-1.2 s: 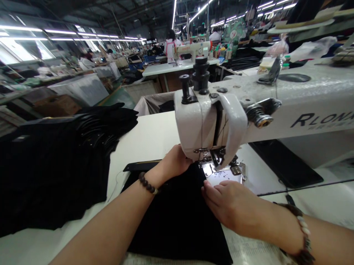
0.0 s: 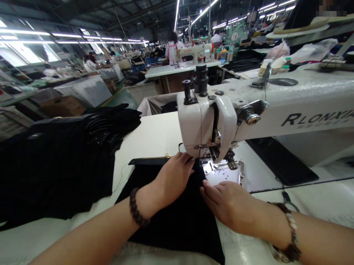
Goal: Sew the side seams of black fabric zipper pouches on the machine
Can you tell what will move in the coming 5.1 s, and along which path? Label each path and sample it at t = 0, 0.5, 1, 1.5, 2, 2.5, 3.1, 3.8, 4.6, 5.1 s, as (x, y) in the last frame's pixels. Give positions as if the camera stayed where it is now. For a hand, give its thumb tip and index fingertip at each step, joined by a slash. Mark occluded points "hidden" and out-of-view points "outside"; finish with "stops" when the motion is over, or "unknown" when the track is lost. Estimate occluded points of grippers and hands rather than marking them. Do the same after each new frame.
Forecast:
black fabric zipper pouch: (171, 206) (168, 205) (167, 195) (166, 187) (167, 187) (164, 189) stops
metal swing-away seam guide: (235, 167) (235, 167) (235, 167) (235, 167) (218, 175) (216, 165) (222, 167) stops
left hand: (193, 169)/(198, 163) (194, 185)/(200, 178) (195, 179)/(199, 173) (195, 173)/(198, 168) (194, 174)/(198, 166) (209, 243)/(207, 195) (206, 234)/(204, 204) (194, 214)/(203, 197) (199, 226)/(212, 220) (202, 228)/(211, 221)
right hand: (214, 202)/(201, 193) (213, 202)/(201, 194) (211, 194)/(201, 186) (210, 184)/(202, 182) (223, 180)/(226, 177) (213, 176)/(219, 175) (213, 213)/(215, 203) (213, 217)/(207, 202) (224, 246)/(230, 241) (227, 253)/(231, 245)

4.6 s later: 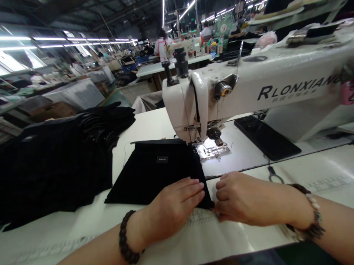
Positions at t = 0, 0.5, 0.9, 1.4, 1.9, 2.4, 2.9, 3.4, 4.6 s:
black fabric zipper pouch: (160, 173) (160, 176) (160, 176) (160, 174) (159, 159) (156, 145) (155, 141) (154, 140) (181, 225)
left hand: (194, 202)/(205, 196) (197, 203)/(205, 197) (197, 206)/(205, 198) (192, 207)/(201, 203) (189, 183)/(198, 181) (186, 162)/(193, 160) (187, 152)/(192, 153) (186, 151)/(190, 150) (198, 204)/(201, 178)
right hand: (217, 216)/(224, 212) (220, 222)/(224, 216) (223, 230)/(225, 219) (220, 224)/(211, 213) (210, 194)/(206, 186) (203, 175)/(201, 164) (204, 177)/(201, 166) (204, 177)/(201, 165) (209, 173)/(200, 165)

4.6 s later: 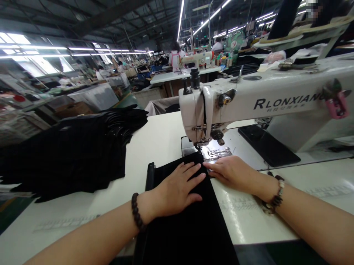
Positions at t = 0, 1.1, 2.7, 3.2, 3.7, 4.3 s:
black fabric zipper pouch: (183, 213) (180, 221) (180, 239) (180, 212) (180, 195) (178, 164)
left hand: (199, 198)/(204, 175) outside outside unknown
right hand: (211, 172)/(204, 165) outside outside unknown

